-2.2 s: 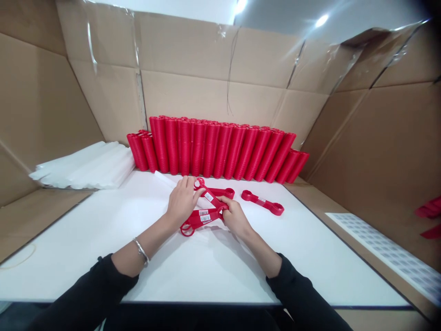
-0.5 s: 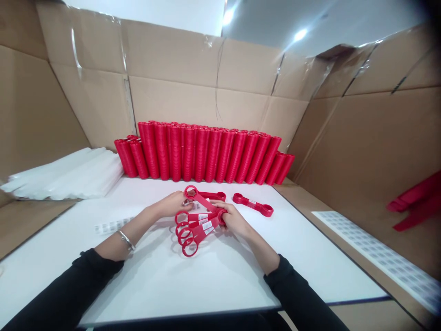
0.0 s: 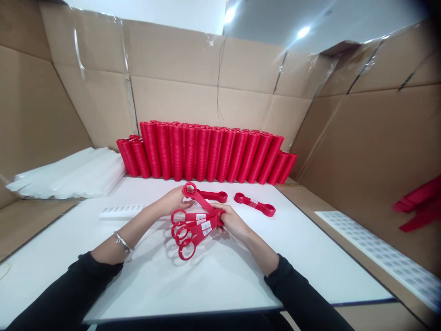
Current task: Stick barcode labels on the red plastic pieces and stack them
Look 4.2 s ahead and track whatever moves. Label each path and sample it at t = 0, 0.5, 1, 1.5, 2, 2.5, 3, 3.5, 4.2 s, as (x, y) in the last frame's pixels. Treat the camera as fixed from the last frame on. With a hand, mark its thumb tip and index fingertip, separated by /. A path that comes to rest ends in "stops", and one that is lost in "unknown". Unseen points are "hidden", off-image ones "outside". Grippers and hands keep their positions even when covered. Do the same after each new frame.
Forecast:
bunch of red plastic ring-ended pieces: (198, 222) (196, 223) (198, 218) (200, 215) (200, 216) (200, 217) (199, 216) (202, 211) (199, 216)
strip of barcode labels: (136, 211) (120, 227) (174, 202) (153, 200) (155, 198) (155, 198) (151, 199) (157, 191) (153, 199)
left hand: (194, 202)/(195, 200) (195, 203)/(193, 206) (186, 187)/(181, 193) (201, 195)/(198, 201) (203, 197)/(201, 204) (202, 198)/(200, 202) (192, 188)/(189, 182) (195, 195)/(190, 194) (193, 196)/(197, 193)
right hand: (221, 221)/(203, 208) (220, 223)/(200, 208) (220, 218)/(204, 203) (220, 217)/(204, 201) (220, 218)/(203, 200) (220, 218)/(203, 202) (220, 217)/(203, 202) (222, 215)/(208, 198) (220, 217)/(203, 202)

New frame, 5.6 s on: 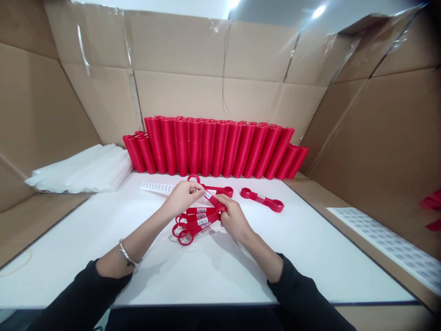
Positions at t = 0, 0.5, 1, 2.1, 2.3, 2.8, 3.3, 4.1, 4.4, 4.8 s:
strip of barcode labels: (164, 188) (161, 188) (159, 187) (158, 193) (156, 193) (163, 188) (163, 189) (156, 190) stops
left hand: (206, 191)/(205, 196) (205, 188)/(197, 179) (188, 183)/(192, 179) (194, 191)/(195, 193) (196, 191)/(196, 195) (206, 190)/(205, 193) (206, 190)/(206, 194) (193, 180)/(192, 178) (190, 185)/(191, 182) (189, 187)/(189, 188)

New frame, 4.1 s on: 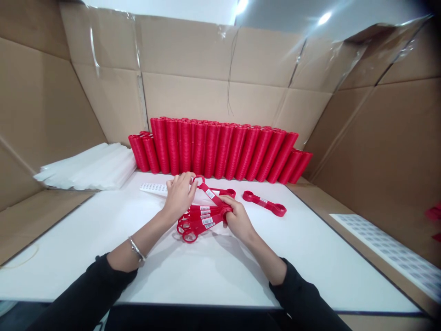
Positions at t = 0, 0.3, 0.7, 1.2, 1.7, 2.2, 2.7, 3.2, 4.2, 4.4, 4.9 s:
bunch of red plastic ring-ended pieces: (205, 212) (207, 209) (206, 212) (210, 206) (208, 210) (206, 212) (206, 212) (209, 210) (216, 229) (217, 225) (220, 222)
strip of barcode labels: (161, 189) (161, 187) (159, 187) (159, 187) (169, 186) (169, 186) (168, 187) (166, 188) (183, 194) stops
left hand: (197, 181)/(196, 179) (193, 186)/(195, 183) (192, 187)/(193, 188) (195, 185)/(196, 188) (209, 191)/(207, 195) (210, 191)/(209, 195) (210, 193)/(202, 182) (201, 189)/(202, 186) (214, 221)/(209, 223) (211, 217)/(207, 223) (208, 221)/(213, 225)
right hand: (226, 216)/(209, 199) (229, 213)/(213, 196) (229, 215)/(212, 198) (232, 211)/(218, 197) (229, 214)/(213, 197) (228, 215)/(211, 199) (227, 215)/(210, 198) (233, 213)/(217, 200) (239, 225)/(230, 223) stops

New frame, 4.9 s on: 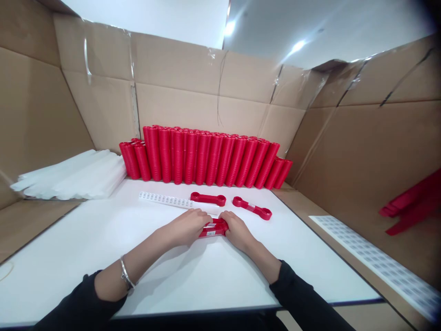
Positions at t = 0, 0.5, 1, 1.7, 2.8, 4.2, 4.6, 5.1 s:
bunch of red plastic ring-ended pieces: (212, 228) (207, 234) (212, 224) (228, 214) (251, 201) stops
bunch of red plastic ring-ended pieces: (208, 199) (208, 199) (208, 199) (208, 199) (209, 196) (202, 194) (199, 198) (198, 199)
strip of barcode labels: (175, 201) (175, 201) (175, 201) (175, 201) (175, 201) (175, 201) (158, 207) (156, 210)
left hand: (200, 227)/(205, 231) (197, 221)/(197, 229) (205, 233)/(203, 225) (231, 215)/(224, 220) (210, 200)/(208, 199) (183, 182)/(186, 182) (191, 204)/(191, 206) (192, 205)/(193, 208)
right hand: (228, 229)/(222, 227) (229, 230)/(220, 226) (229, 227)/(221, 224) (233, 221)/(230, 220) (259, 209)/(260, 208) (214, 212)/(209, 212) (209, 214)/(203, 211) (208, 215)/(203, 213)

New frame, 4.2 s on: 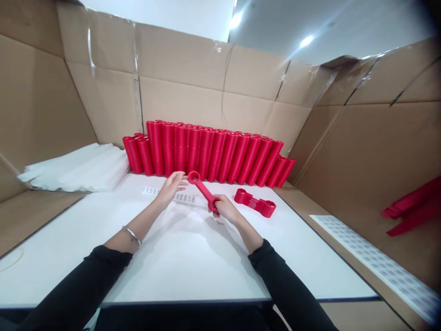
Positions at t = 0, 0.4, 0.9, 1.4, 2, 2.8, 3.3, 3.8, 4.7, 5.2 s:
bunch of red plastic ring-ended pieces: (204, 190) (201, 194) (200, 195) (200, 195) (199, 194) (196, 196) (201, 195) (197, 199) stops
strip of barcode labels: (180, 197) (160, 201) (159, 205) (155, 202) (155, 202) (155, 202) (155, 202) (156, 197) (151, 199) (151, 199)
left hand: (186, 177)/(189, 178) (193, 199)/(193, 202) (194, 201)/(195, 203) (196, 195)/(194, 199) (198, 193)/(195, 197) (183, 184)/(183, 182) (187, 194)/(185, 200) (186, 199)/(188, 203) (196, 194)/(194, 196) (196, 194)/(195, 197)
right hand: (215, 208)/(210, 208) (210, 210)/(205, 207) (210, 210)/(205, 209) (209, 210)/(203, 209) (209, 209)/(201, 206) (207, 211)/(199, 209) (210, 208)/(200, 202) (209, 210)/(199, 206) (207, 210)/(196, 203) (207, 210)/(196, 204)

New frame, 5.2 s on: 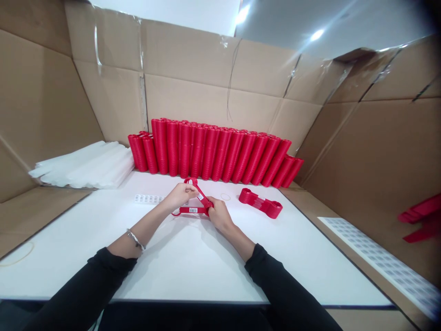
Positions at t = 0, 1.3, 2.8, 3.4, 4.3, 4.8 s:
left hand: (201, 193)/(199, 196) (185, 188)/(187, 187) (198, 194)/(194, 197) (201, 195)/(194, 192) (183, 190)/(181, 193) (183, 197)/(184, 200)

